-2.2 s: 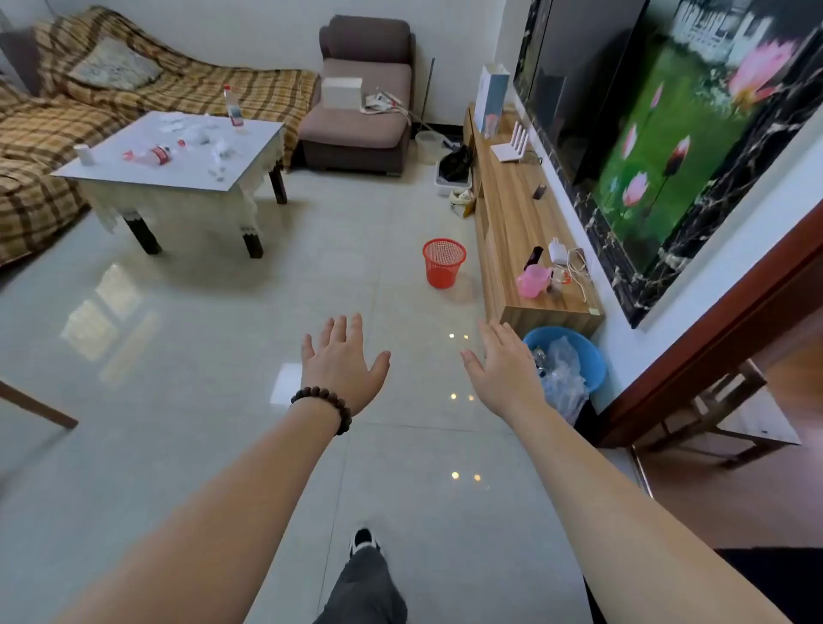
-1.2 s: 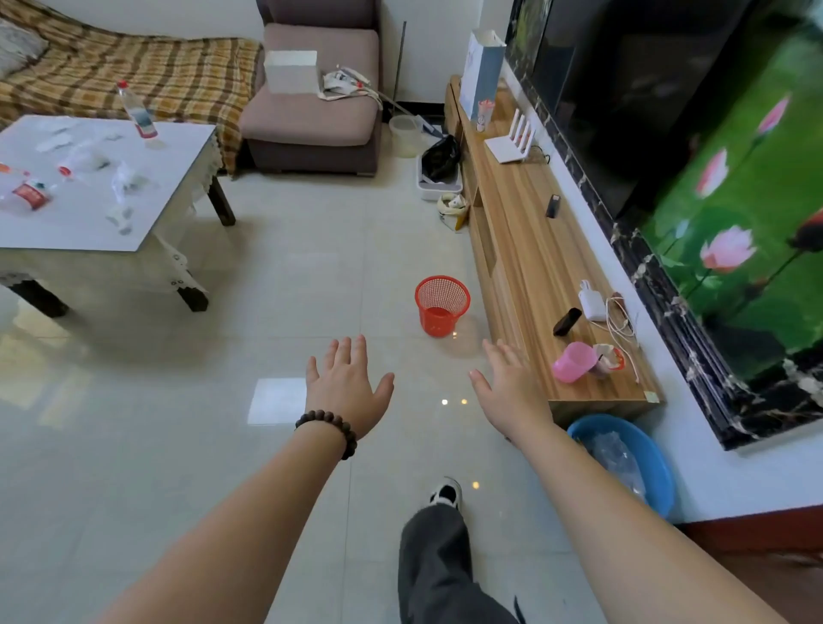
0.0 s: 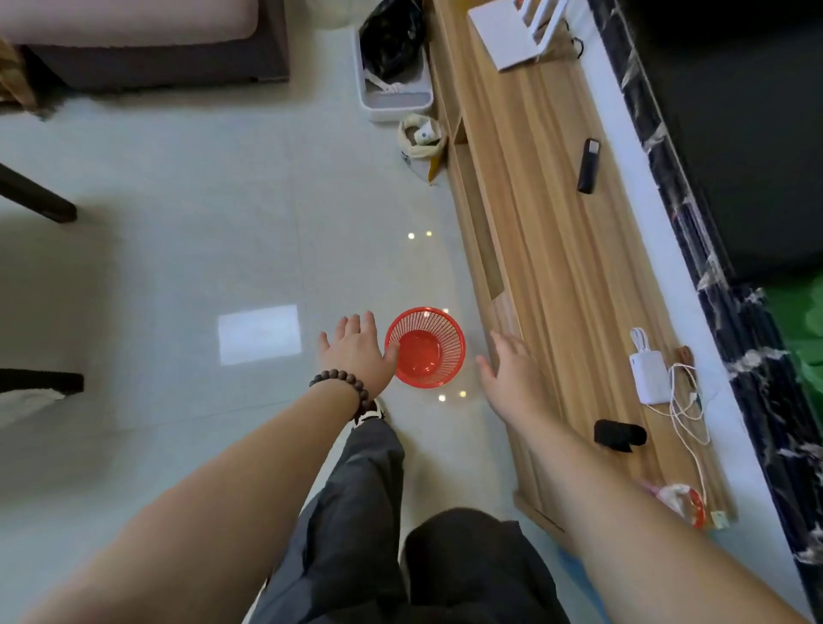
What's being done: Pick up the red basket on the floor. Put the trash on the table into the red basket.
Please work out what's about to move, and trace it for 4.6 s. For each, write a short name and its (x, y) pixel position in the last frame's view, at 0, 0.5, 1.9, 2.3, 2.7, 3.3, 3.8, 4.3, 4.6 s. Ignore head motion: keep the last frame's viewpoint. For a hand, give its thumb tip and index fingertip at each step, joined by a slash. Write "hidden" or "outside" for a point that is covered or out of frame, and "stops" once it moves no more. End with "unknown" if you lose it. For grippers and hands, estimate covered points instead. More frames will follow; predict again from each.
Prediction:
red plastic basket: (424, 347) (424, 347) (361, 213) (209, 279) outside outside outside outside outside
left hand: (394, 338)/(365, 309) (399, 319)/(381, 311) (266, 208)/(252, 205) (69, 338)/(48, 338) outside outside outside outside outside
right hand: (480, 355)/(492, 333) (467, 334)/(479, 322) (445, 178)/(440, 145) (283, 199)/(253, 167) (4, 336)/outside outside outside outside outside

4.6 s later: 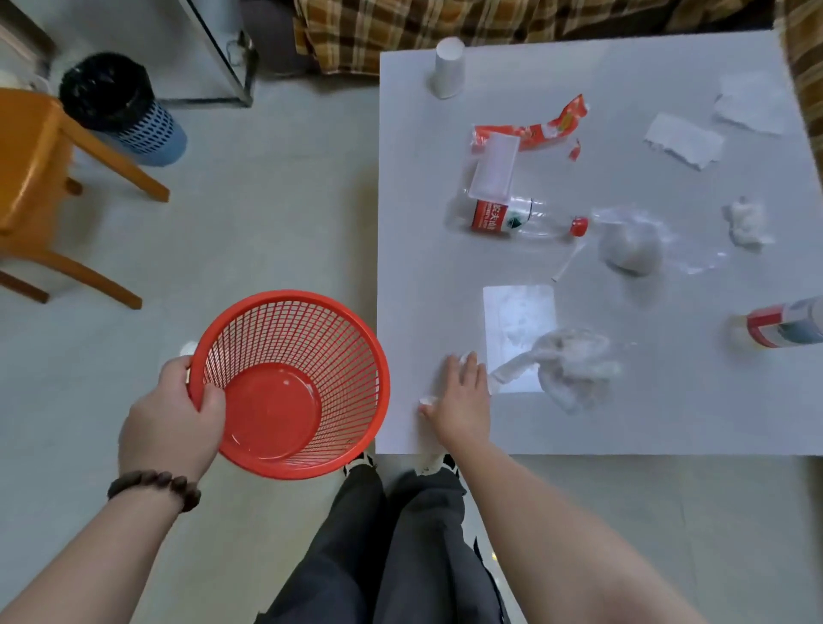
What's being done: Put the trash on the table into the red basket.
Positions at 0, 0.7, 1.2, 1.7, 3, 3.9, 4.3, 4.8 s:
red plastic basket: (288, 385) (316, 342) (384, 318) (431, 301) (492, 324) (400, 259) (395, 245) (408, 235)
crumpled white tissue: (431, 403) (400, 321) (377, 362) (465, 344) hidden (423, 304) (414, 277) hidden
thin clear plastic bag: (574, 364) (574, 364) (574, 364) (571, 354) (447, 324) (388, 288) (382, 273) (388, 278)
translucent plastic box: (494, 166) (494, 166) (494, 166) (494, 166) (494, 166) (494, 166) (483, 165) (493, 143)
left hand: (208, 378)/(199, 364) (228, 325)/(219, 302) (301, 280)/(300, 262) (365, 302)/(348, 298) (385, 333)/(377, 329) (317, 267)/(312, 263) (319, 253)/(310, 248) (330, 251)/(312, 236)
right hand: (428, 397)/(455, 355) (387, 319)/(406, 297) (404, 325)/(446, 273) (578, 375)/(593, 335) (486, 321)/(478, 279) (500, 201)/(520, 166) (470, 168)/(493, 126) (496, 146)/(509, 90)

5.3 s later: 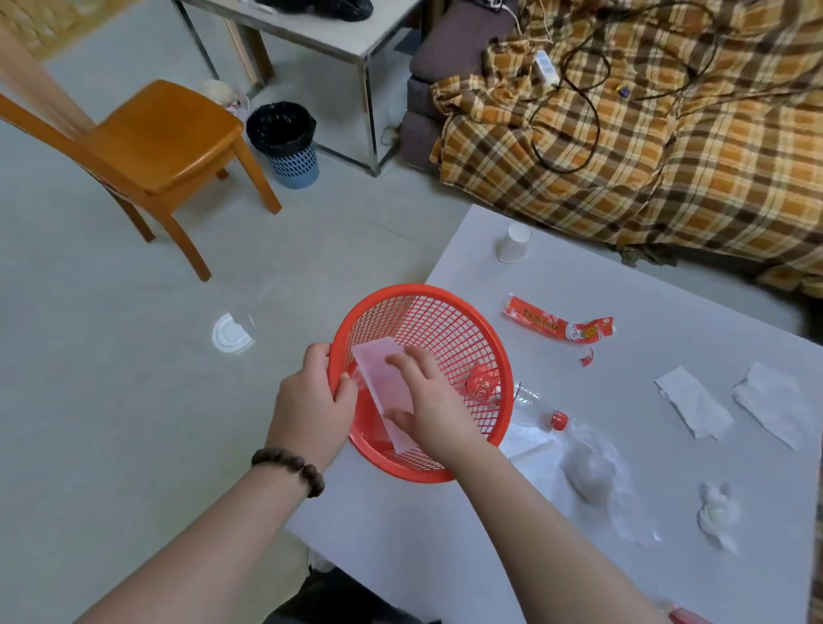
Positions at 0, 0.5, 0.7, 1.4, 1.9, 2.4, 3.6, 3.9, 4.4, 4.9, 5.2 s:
red plastic basket: (420, 382) (420, 386) (406, 377) (376, 397) (400, 442) (394, 521) (584, 550) (620, 550) (682, 550) (513, 503) (449, 517)
thin clear plastic bag: (369, 407) (380, 427) (415, 390) (390, 404) (403, 459) (405, 548) hidden hidden hidden hidden hidden
translucent plastic box: (387, 390) (398, 406) (387, 399) (356, 417) (374, 459) (372, 538) (562, 576) (592, 566) (633, 552) (493, 515) (445, 527)
clear bottle with red label and cap: (517, 400) (517, 400) (521, 391) (497, 362) (416, 418) (410, 505) (702, 598) (747, 605) outside (605, 531) (517, 511)
clear bottle with red cap and picture label: outside outside outside outside outside outside (749, 619) outside (648, 582) (497, 536) (433, 564)
left hand: (344, 367)/(339, 352) (346, 369)/(341, 352) (341, 363)/(336, 348) (312, 386)/(303, 370) (317, 411)/(319, 387) (309, 471)/(313, 446) (518, 544)/(499, 520) (546, 534)/(535, 523) (579, 518)/(576, 517) (435, 515)/(431, 518) (386, 538)/(372, 528)
right hand: (387, 411)/(389, 355) (424, 395)/(430, 356) (504, 403)/(514, 378) (489, 404)/(518, 372) (460, 434)/(457, 373) (451, 482)/(437, 420) outside outside outside/(729, 615) (672, 559)/(668, 506) (593, 497)/(601, 447)

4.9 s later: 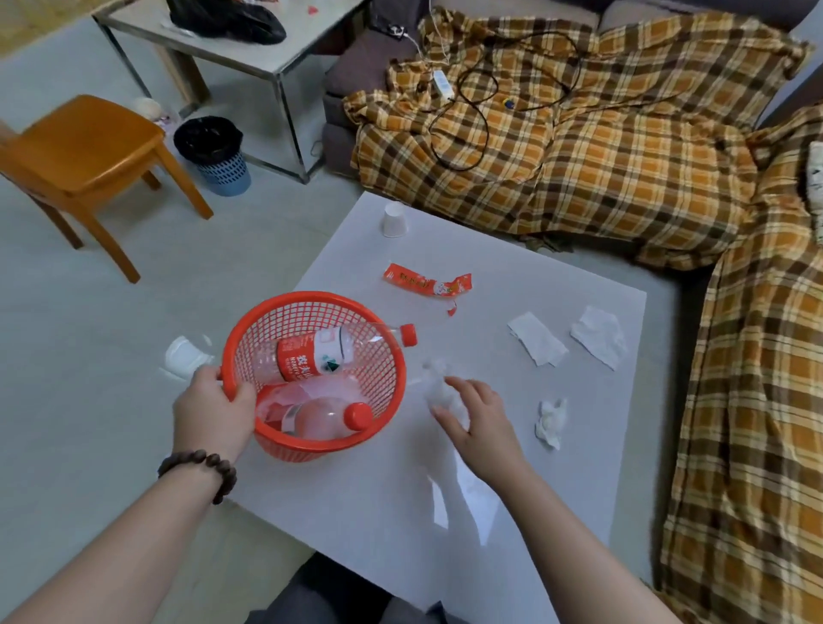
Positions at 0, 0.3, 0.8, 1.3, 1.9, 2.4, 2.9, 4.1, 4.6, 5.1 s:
red plastic basket: (314, 374) (276, 401) (265, 414) (305, 406) (272, 407) (254, 425) (275, 409) outside outside (740, 587)
translucent plastic box: (309, 394) (284, 415) (270, 427) hidden hidden hidden hidden hidden hidden hidden
clear bottle with red label and cap: (331, 350) (298, 377) (283, 390) (332, 377) (286, 381) (276, 396) (293, 384) (392, 583) outside (745, 549)
clear bottle with red cap and picture label: (321, 418) (282, 439) (258, 451) (276, 455) (259, 451) (265, 467) (284, 449) outside outside outside
thin clear plastic bag: (444, 392) (444, 392) (417, 398) (271, 408) (265, 429) (245, 449) (265, 436) outside outside (697, 613)
small white plastic strip: hidden (396, 386) (396, 386) hidden hidden (390, 389) (383, 368) outside outside (813, 603)
left hand: (241, 379)/(238, 381) (209, 408)/(200, 403) (195, 420)/(187, 416) (229, 412)/(226, 404) (204, 415)/(197, 425) (175, 454)/(162, 442) (217, 427)/(208, 424) outside outside outside
right hand: (434, 405)/(445, 376) (433, 406)/(442, 367) (437, 388)/(426, 385) (290, 404)/(277, 397) (341, 378)/(334, 368) (412, 390)/(394, 378) (401, 377)/(394, 377) outside/(482, 548) outside outside/(814, 507)

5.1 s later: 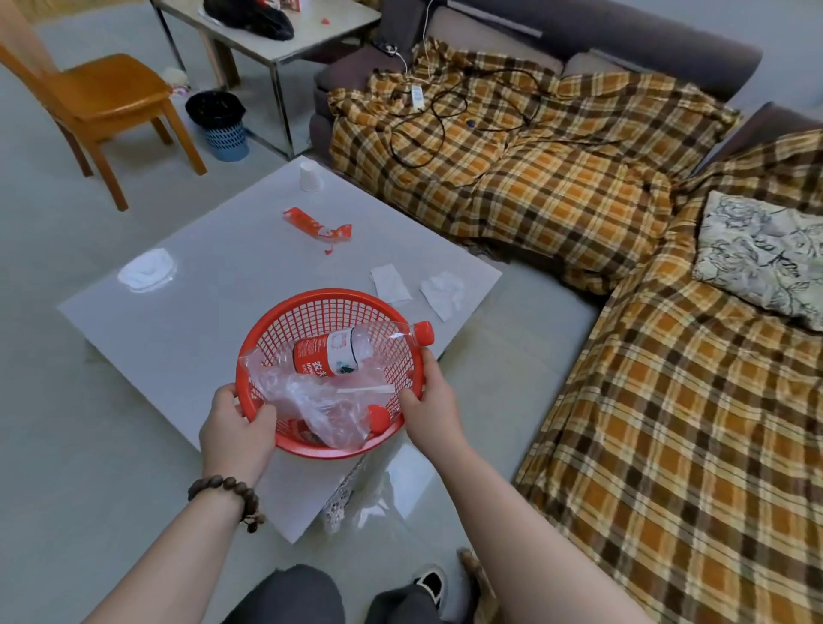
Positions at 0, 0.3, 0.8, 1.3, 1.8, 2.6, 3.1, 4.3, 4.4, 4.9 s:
red plastic basket: (329, 372) (310, 344) (269, 323) (276, 356) (289, 307) (289, 282) (302, 283) (331, 255) (329, 259) (340, 274)
clear bottle with red label and cap: (343, 350) (319, 324) (275, 305) (277, 338) (290, 293) (289, 267) (303, 269) (334, 239) (334, 244) (346, 260)
clear bottle with red cap and picture label: (334, 423) (320, 388) (296, 353) (309, 374) (310, 333) (319, 300) (332, 301) (359, 273) (358, 279) (373, 293)
thin clear plastic bag: (312, 401) (299, 371) (267, 342) (282, 372) (295, 324) (291, 298) (304, 299) (337, 272) (337, 278) (351, 292)
small white plastic strip: (370, 389) (351, 355) (306, 327) (305, 350) (317, 306) hidden hidden hidden hidden hidden
crumpled white tissue: (367, 343) (367, 343) (367, 343) (364, 351) (347, 250) (317, 272) (330, 275) (358, 250) (357, 255) (369, 270)
folded white tissue: (390, 284) (390, 284) (390, 284) (390, 284) (390, 284) (390, 284) (390, 290) (309, 246) (307, 250) (321, 263)
left hand: (265, 403)/(256, 390) (250, 378)/(241, 366) (224, 350)/(218, 347) (242, 389)/(228, 385) (258, 336)/(245, 334) (260, 303)/(247, 304) (271, 306)/(261, 299) (300, 274)/(292, 269) (299, 279)/(291, 274) (313, 289)/(302, 282)
right hand: (407, 392)/(411, 339) (385, 353)/(383, 308) (358, 302)/(363, 289) (380, 351)/(356, 352) (351, 253)/(341, 244) (388, 277)/(378, 259) (393, 275)/(390, 281) (401, 220)/(395, 215) (423, 253)/(419, 244) (447, 291)/(432, 291)

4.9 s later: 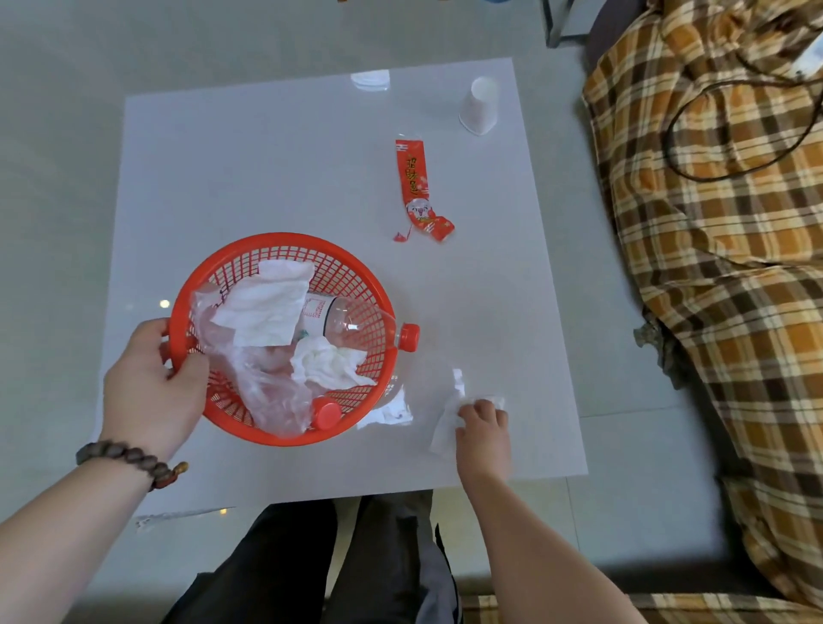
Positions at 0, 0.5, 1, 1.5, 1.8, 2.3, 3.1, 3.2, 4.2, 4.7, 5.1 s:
red plastic basket: (283, 338) (306, 350) (343, 414) (281, 445) (337, 470) (718, 433) outside (805, 199) (467, 232) hidden hidden
clear bottle with red label and cap: (319, 318) (339, 324) (445, 412) (354, 422) (418, 446) (805, 413) outside outside (452, 180) hidden hidden
clear bottle with red cap and picture label: (296, 405) (319, 420) (346, 511) (307, 530) (360, 561) (721, 519) outside outside (525, 221) hidden hidden
thin clear plastic bag: (264, 383) (284, 399) (307, 490) (270, 522) (315, 550) (683, 506) outside (805, 271) (520, 244) hidden hidden
crumpled white tissue: (329, 363) (354, 373) (350, 420) (345, 489) (408, 519) (777, 481) outside outside (496, 194) hidden hidden
wrinkled flat white tissue: (458, 423) (464, 333) (283, 365) (216, 449) (268, 492) (743, 445) outside outside (451, 256) hidden hidden
red snack wrapper: (417, 193) (417, 193) (417, 193) (417, 193) (417, 193) (417, 193) (417, 193) (417, 193) (417, 193) (418, 190) (421, 210)
left hand: (194, 351)/(191, 327) (211, 363)/(206, 345) (232, 393)/(230, 373) (148, 453)/(148, 431) (200, 466)/(201, 444) (584, 412)/(582, 410) (746, 258)/(724, 266) (712, 221)/(692, 233) (480, 304)/(470, 302) unknown
right hand: (474, 431)/(463, 406) (480, 308)/(476, 318) (288, 392)/(296, 342) (427, 507)/(483, 428) (472, 537)/(505, 469) outside outside outside (475, 135)/(445, 143) (431, 215)/(396, 196) (438, 208)/(425, 213)

